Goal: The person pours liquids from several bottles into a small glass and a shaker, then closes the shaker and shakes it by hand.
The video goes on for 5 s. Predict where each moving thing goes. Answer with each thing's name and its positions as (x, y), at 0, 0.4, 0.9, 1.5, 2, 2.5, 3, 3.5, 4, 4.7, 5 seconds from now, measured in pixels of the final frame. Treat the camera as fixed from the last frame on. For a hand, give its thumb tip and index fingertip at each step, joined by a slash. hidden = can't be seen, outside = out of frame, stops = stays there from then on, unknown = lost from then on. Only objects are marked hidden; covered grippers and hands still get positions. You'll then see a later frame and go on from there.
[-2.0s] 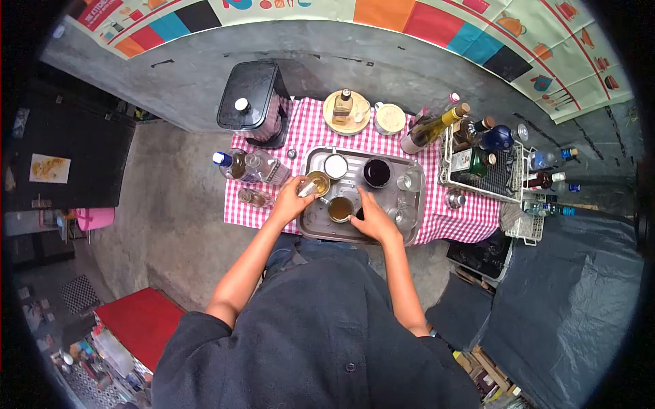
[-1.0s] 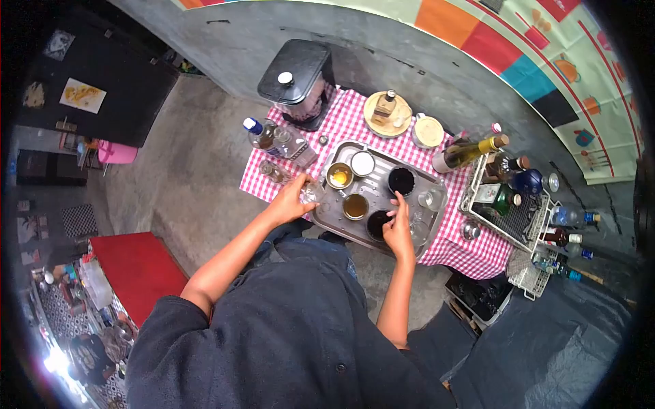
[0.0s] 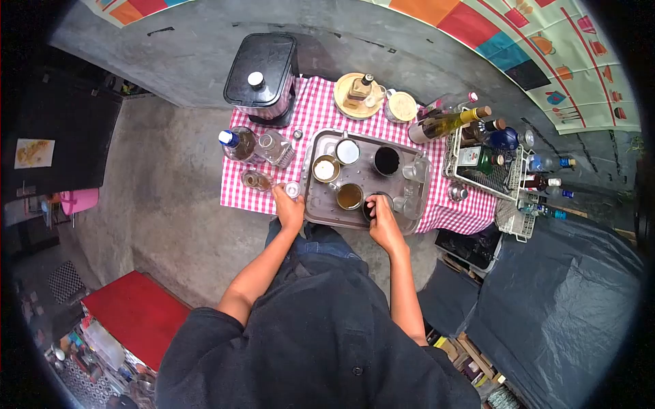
steel cocktail shaker cup: (325, 169) (325, 169) (325, 169) (325, 169) (325, 169) (325, 169) (326, 169) (322, 171) (319, 181) (389, 199) (442, 222)
domed steel shaker lid: (457, 191) (457, 191) (457, 191) (457, 191) (454, 194) (456, 205) (414, 209) (393, 218) (376, 197) (435, 207) (490, 230)
left hand: (300, 196)/(285, 185) (298, 194)/(276, 185) (283, 220)/(279, 217) (306, 237)/(302, 235) (308, 246)/(301, 243) (328, 193)/(308, 170) (323, 186)/(319, 153) (322, 186)/(320, 157) (324, 196)/(314, 161) (401, 231)/(394, 171) (442, 243)/(457, 199)
right hand: (377, 222)/(370, 201) (383, 217)/(375, 202) (399, 244)/(397, 230) (452, 203)/(468, 188) (447, 201)/(457, 186) (445, 217)/(447, 206) (404, 224)/(414, 203) (380, 235)/(394, 209) (364, 216)/(379, 187) (418, 229)/(431, 190) (469, 249)/(482, 208)

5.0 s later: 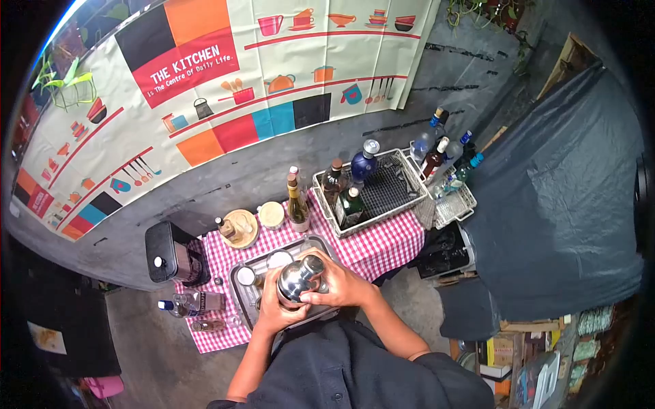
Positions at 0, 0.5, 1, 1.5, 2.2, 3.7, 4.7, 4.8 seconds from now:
steel cocktail shaker cup: (291, 290) (318, 283) (285, 289) (244, 301) (217, 305) (303, 268) (248, 327) (241, 326)
domed steel shaker lid: (304, 275) (326, 264) (288, 267) (243, 281) (215, 293) (284, 253) (222, 312) (217, 309)
left hand: (308, 303)/(285, 268) (335, 291)/(309, 252) (304, 307)/(273, 252) (254, 326)/(222, 261) (234, 320)/(199, 273) (318, 257)/(283, 233) (224, 342)/(234, 306) (216, 341)/(230, 308)
right hand: (304, 300)/(301, 261) (332, 291)/(319, 247) (303, 300)/(282, 259) (258, 311)/(236, 273) (214, 326)/(211, 274) (293, 289)/(298, 244) (246, 349)/(235, 307) (240, 349)/(229, 306)

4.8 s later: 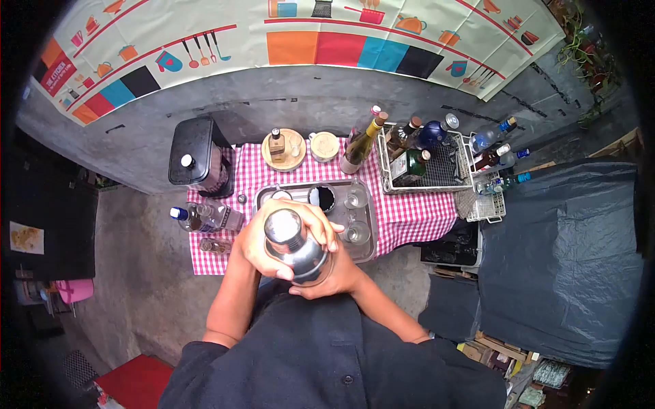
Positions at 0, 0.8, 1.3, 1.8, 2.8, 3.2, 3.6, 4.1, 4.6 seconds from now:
steel cocktail shaker cup: (307, 264) (313, 223) (376, 216) (386, 229) (357, 238) (387, 229) (396, 227) (364, 227) (332, 222)
domed steel shaker lid: (292, 237) (322, 197) (391, 189) (391, 211) (366, 222) (399, 211) (401, 213) (377, 205) (373, 211)
left hand: (289, 282)/(320, 241) (335, 240)/(315, 186) (391, 235)/(362, 184) (379, 249)/(377, 207) (355, 261)/(359, 218) (390, 252)/(376, 226) (398, 239)/(395, 210) (379, 252)/(367, 204) (332, 245)/(325, 202)
right hand: (292, 291)/(294, 235) (336, 243)/(357, 176) (400, 192)/(391, 172) (375, 242)/(413, 199) (346, 246)/(382, 210) (408, 203)/(390, 199) (389, 237)/(423, 204) (371, 224)/(388, 181) (379, 209)/(379, 196)

